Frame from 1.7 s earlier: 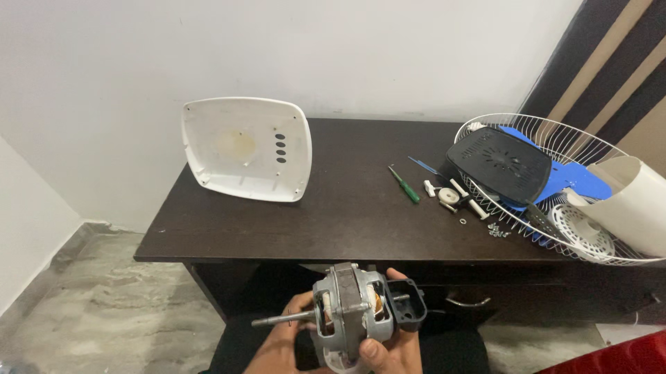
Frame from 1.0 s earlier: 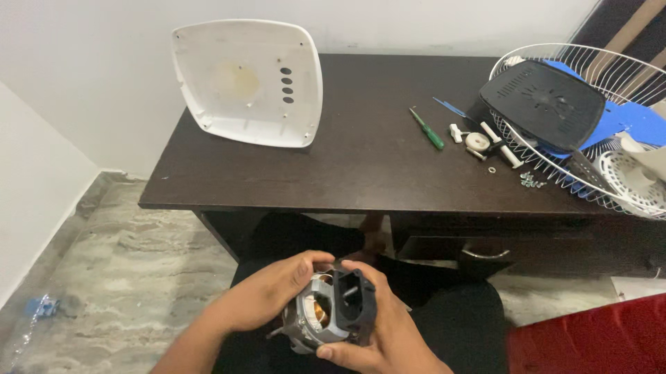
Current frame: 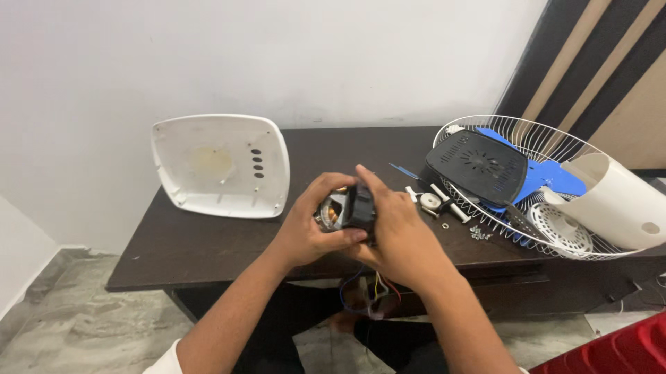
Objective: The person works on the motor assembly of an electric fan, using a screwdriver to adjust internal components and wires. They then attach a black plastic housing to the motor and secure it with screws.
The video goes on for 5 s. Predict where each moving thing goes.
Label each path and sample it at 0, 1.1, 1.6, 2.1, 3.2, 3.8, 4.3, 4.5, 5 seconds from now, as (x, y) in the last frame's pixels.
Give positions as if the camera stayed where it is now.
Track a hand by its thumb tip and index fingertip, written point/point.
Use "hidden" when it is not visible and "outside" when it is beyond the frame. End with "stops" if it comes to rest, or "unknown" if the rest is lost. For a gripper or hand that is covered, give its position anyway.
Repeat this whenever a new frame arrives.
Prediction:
fan motor with black plastic housing and wires: (343, 212) (362, 196) (358, 197) (357, 202) (354, 205) (349, 216) stops
left hand: (364, 241)/(357, 182) (370, 214)/(371, 179) (366, 214)/(369, 178) (361, 222)/(368, 184) (348, 220)/(366, 187) (339, 233)/(362, 197) (334, 242)/(356, 199) (333, 242)/(352, 195) (335, 237)/(357, 188)
right hand: (342, 251)/(363, 166) (441, 220)/(458, 203) (491, 245)/(491, 231) (495, 243)/(498, 235) (505, 262)/(497, 254) (377, 244)/(383, 234) (360, 246)/(367, 238) (362, 244)/(371, 227) (365, 242)/(373, 224)

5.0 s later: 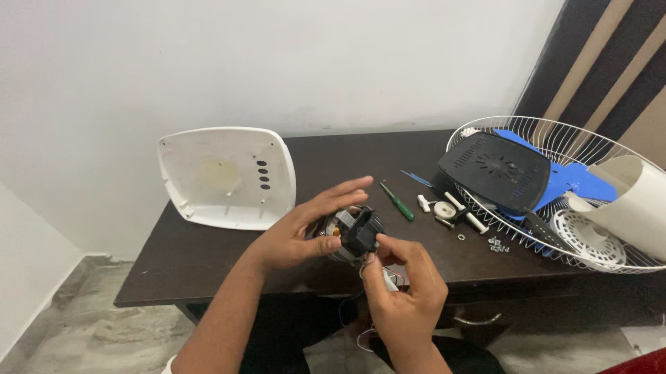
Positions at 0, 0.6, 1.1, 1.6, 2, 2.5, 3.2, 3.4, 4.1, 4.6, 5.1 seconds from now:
fan motor with black plastic housing and wires: (351, 233) (348, 234) (347, 234) (348, 233) (352, 224) (362, 220) (365, 213) (365, 213) (368, 213) stops
small metal screw: (375, 250) (369, 250) (363, 256) (353, 256) (358, 253) (372, 239) (372, 235) (373, 235) (373, 229) stops
left hand: (339, 253)/(363, 197) (348, 275)/(376, 216) (346, 274)/(375, 213) (343, 276)/(376, 213) (355, 262)/(378, 201) (368, 237)/(378, 200) (370, 228)/(379, 196) (370, 223)/(380, 192) (374, 213)/(381, 190) (371, 206)/(381, 192) (383, 205)/(390, 191)
right hand: (372, 256)/(380, 238) (364, 256)/(374, 238) (362, 263)/(370, 258) (352, 263)/(361, 258) (360, 257)/(364, 253) (369, 243)/(372, 251) (368, 241)/(377, 234) (370, 241)/(379, 236) (373, 237)/(376, 228) (369, 238)/(375, 231) (372, 233)/(376, 230)

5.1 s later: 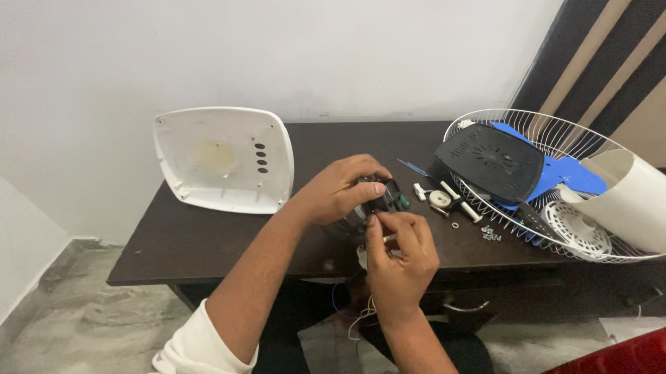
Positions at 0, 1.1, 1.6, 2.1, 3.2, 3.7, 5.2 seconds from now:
green-handled screwdriver: (400, 198) (428, 178) (432, 206) (427, 199) (424, 201) (425, 205) (422, 209)
right hand: (371, 217)/(375, 215) (431, 185)/(440, 185) (426, 207)/(468, 174) (419, 205)/(449, 177) (415, 206)/(445, 177) (413, 208)/(445, 178) (415, 205)/(440, 180)

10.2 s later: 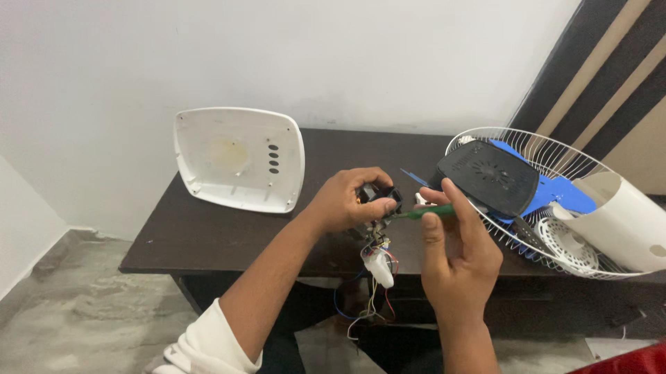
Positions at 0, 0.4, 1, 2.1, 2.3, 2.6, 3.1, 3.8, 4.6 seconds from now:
green-handled screwdriver: (426, 212) (427, 212) (428, 215) (428, 226) (422, 225) (428, 233) (423, 226) (420, 221) (417, 221)
left hand: (388, 207)/(388, 192) (388, 208)/(386, 191) (391, 206)/(386, 190) (391, 207)/(385, 191) (391, 206)/(385, 191) (385, 186)/(385, 187) (380, 171)/(389, 183) (379, 162)/(389, 188) (389, 170)/(389, 190)
right hand: (424, 215)/(443, 184) (411, 211)/(429, 197) (411, 210)/(436, 191) (413, 225)/(428, 218) (418, 212)/(434, 229) (409, 228)/(423, 227) (411, 233)/(419, 218) (415, 230)/(413, 215) (416, 232)/(412, 217)

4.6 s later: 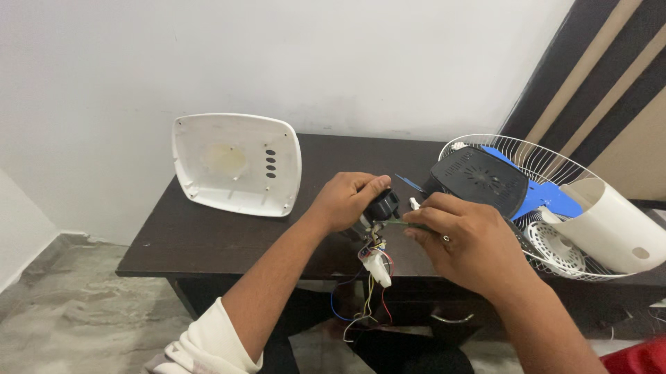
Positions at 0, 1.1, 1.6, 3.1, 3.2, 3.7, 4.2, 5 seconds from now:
fan motor with black plastic housing and wires: (373, 210) (370, 208) (375, 206) (356, 222) (353, 224) (348, 225) (351, 219) (355, 221)
green-handled screwdriver: (412, 224) (403, 218) hidden (394, 214) (389, 210) (389, 210) hidden hidden
left hand: (384, 176)/(384, 195) (384, 181)/(384, 191) (385, 180)/(379, 195) (349, 203)/(369, 198) (344, 208)/(364, 197) (332, 202)/(344, 190) (356, 253)/(347, 189) (362, 251)/(355, 194)
right hand: (411, 235)/(407, 221) (404, 224)/(400, 216) (412, 234)/(402, 220) (387, 217)/(388, 204) (399, 215)/(380, 209) (350, 244)/(373, 201) (363, 234)/(370, 194) (363, 225)/(372, 197)

